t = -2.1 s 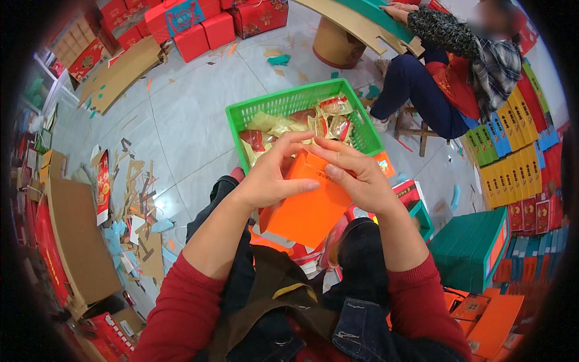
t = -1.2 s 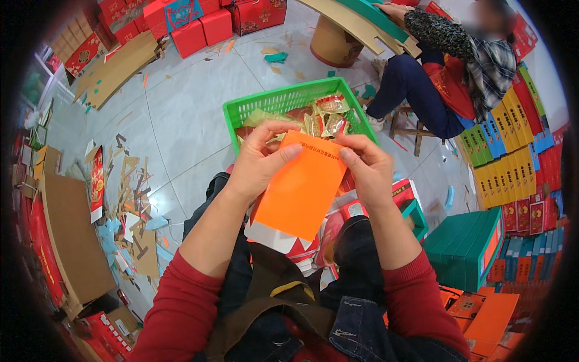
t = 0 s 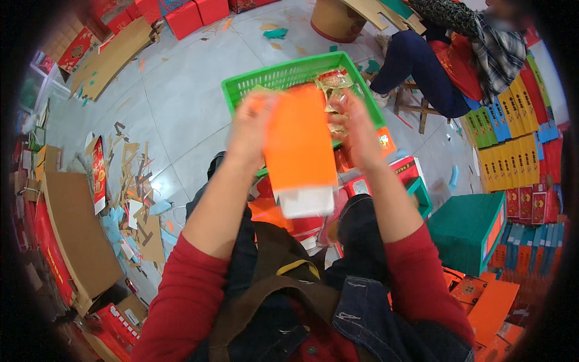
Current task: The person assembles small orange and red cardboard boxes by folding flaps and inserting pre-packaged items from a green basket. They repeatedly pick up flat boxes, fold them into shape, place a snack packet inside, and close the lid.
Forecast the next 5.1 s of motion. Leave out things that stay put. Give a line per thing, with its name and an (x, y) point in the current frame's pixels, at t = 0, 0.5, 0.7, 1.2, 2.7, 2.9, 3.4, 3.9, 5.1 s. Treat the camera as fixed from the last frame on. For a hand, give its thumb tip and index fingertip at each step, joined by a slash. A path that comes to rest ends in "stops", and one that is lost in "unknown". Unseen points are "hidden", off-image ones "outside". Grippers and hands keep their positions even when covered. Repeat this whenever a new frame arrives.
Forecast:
small orange cardboard box: (299, 147) (222, 96) (226, 86) (252, 81) outside outside outside outside (349, 356)
gold and red snack packet: hidden (318, 101) (322, 104) (336, 91) hidden hidden hidden hidden hidden
left hand: (274, 96)/(274, 97) (167, 93)/(180, 86) (172, 86)/(188, 77) (207, 82)/(222, 84) (298, 303)/(307, 272) (294, 286)/(305, 273) (306, 280)/(302, 265) (308, 288)/(310, 265) (297, 240)/(317, 241)
right hand: (349, 104)/(342, 92) (312, 106)/(323, 108) (317, 108)/(332, 101) (351, 106)/(362, 78) (340, 298)/(348, 262) (339, 282)/(336, 255) (331, 280)/(316, 272) (331, 279)/(321, 265) (341, 278)/(352, 260)

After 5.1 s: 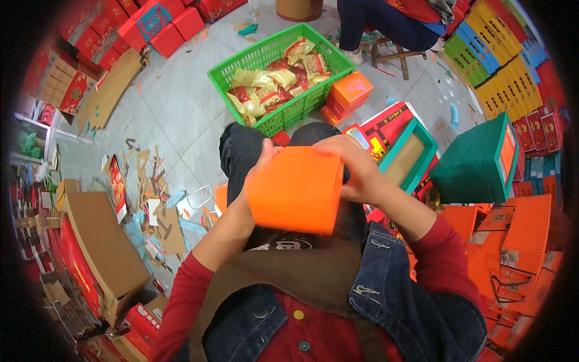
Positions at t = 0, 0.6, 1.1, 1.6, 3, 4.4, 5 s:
small orange cardboard box: (296, 190) (385, 99) (360, 137) (361, 137) (359, 114) stops
left hand: (269, 145)/(291, 148) (318, 142)/(306, 116) (335, 162)/(347, 146) (355, 165)/(363, 157) (332, 155)/(335, 140) (321, 161)/(326, 144) (307, 156)/(311, 144)
right hand: (324, 179)/(321, 148) (380, 124)/(380, 116) (363, 153)/(365, 146) (358, 150)/(360, 157) (289, 144)/(290, 138) (291, 145)/(293, 139) (286, 151)/(289, 146)

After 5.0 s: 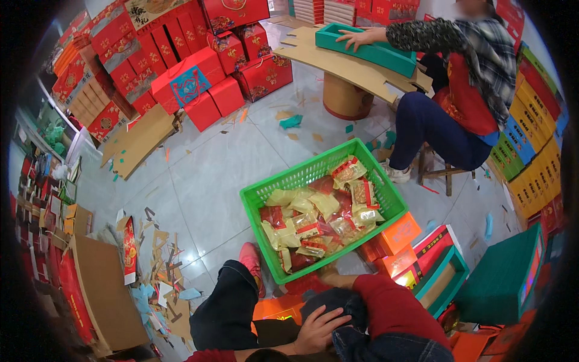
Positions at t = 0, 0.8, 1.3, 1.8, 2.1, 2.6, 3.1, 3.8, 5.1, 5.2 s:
small red cardboard box: hidden (304, 288) (327, 295) (319, 224) (324, 176) (339, 199) (319, 219) (319, 234) (314, 349) (316, 349)
left hand: (339, 335)/(346, 323) (345, 339)/(357, 327) (361, 353)/(369, 354) (304, 232)/(302, 215) (337, 218)/(322, 184) (315, 219)/(314, 207) (304, 227)/(286, 205) (314, 236)/(294, 203) (295, 326)/(307, 323) (297, 322)/(310, 321)
right hand: (315, 276)/(318, 268) (317, 288)/(320, 285) (363, 273)/(365, 267) (383, 206)/(396, 186) (330, 211)/(329, 194) (379, 190)/(388, 175) (332, 230)/(338, 218) (330, 214)/(345, 177) (340, 320)/(329, 317) (342, 318)/(332, 321)

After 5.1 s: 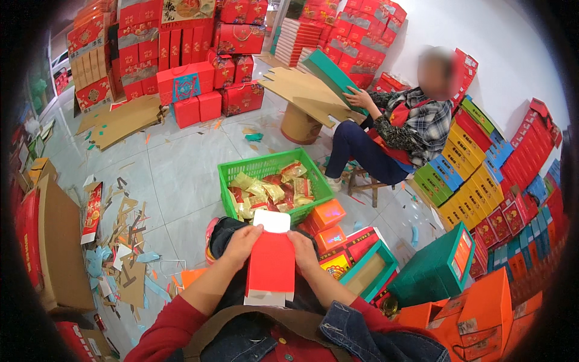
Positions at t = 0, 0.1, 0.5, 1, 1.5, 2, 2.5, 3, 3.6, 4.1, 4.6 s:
small red cardboard box: (271, 261) (272, 262) (273, 268) (278, 273) (279, 275) (279, 279) stops
left hand: (261, 226)/(268, 231) (262, 227)/(269, 233) (264, 233)/(272, 236) (273, 245)/(266, 237) (282, 255)/(276, 231) (286, 258)/(280, 232) (286, 262)/(279, 235) (287, 264)/(281, 239) (284, 264)/(279, 246) stops
right hand: (290, 232)/(282, 234) (291, 232)/(283, 239) (291, 238)/(288, 243) (299, 227)/(286, 229) (287, 246)/(281, 239) (283, 248)/(280, 243) (282, 248)/(279, 243) (286, 250)/(282, 244) (303, 250)/(299, 242) (299, 252)/(301, 250) (288, 251)/(291, 249)

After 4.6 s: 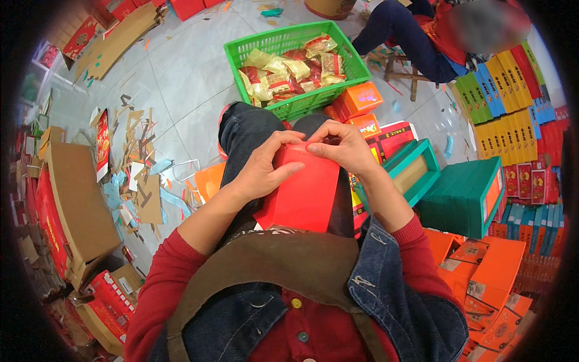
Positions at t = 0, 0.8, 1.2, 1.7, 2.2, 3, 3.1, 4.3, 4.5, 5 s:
small red cardboard box: (301, 190) (300, 192) (300, 192) (299, 195) (301, 195) (313, 197) (311, 196) (254, 57) (223, 45) (214, 49)
left hand: (298, 166)/(298, 144) (300, 158)/(293, 146) (294, 159)/(292, 141) (293, 167)/(289, 149) (304, 174)/(289, 138) (306, 178)/(294, 149) (306, 178)/(295, 147) (235, 41)/(219, 39) (201, 34)/(186, 41) (190, 35)/(178, 44)
right hand: (310, 148)/(314, 145) (311, 146)/(312, 146) (321, 160)/(313, 153) (325, 158)/(316, 154) (306, 154)/(294, 145) (309, 156)/(297, 153) (308, 155)/(298, 151) (323, 54)/(324, 47) (310, 63)/(313, 65) (304, 72)/(307, 69)

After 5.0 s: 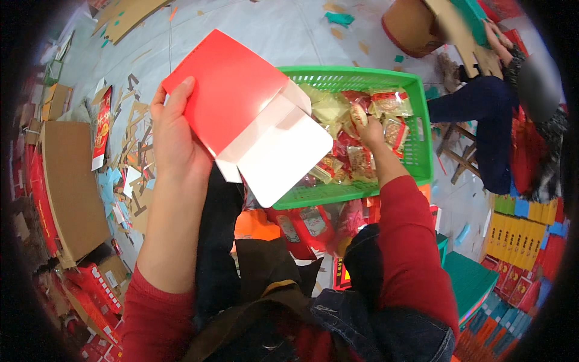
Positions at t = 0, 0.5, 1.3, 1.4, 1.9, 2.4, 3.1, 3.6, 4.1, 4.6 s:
small red cardboard box: (237, 107) (297, 130) (405, 324) (380, 339) (293, 356) (292, 348) (293, 334) (290, 349) (296, 355) (294, 357)
gold and red snack packet: (359, 118) (417, 211) (464, 336) (449, 347) (298, 350) hidden hidden hidden hidden hidden
left hand: (193, 77)/(178, 74) (253, 109)/(223, 105) (311, 337)/(302, 299) (297, 354)/(283, 309) outside/(254, 345) (281, 346)/(287, 328) (285, 326)/(293, 311) (273, 333)/(285, 327) (290, 347)/(295, 331) (291, 351)/(297, 335)
right hand: (359, 127)/(364, 122) (435, 236)/(445, 219) (382, 336)/(421, 310) (365, 357)/(413, 332) (302, 357)/(324, 335) (311, 355)/(336, 330) (316, 332)/(320, 314) (323, 349)/(327, 337) (310, 354)/(304, 339) (309, 350)/(303, 340)

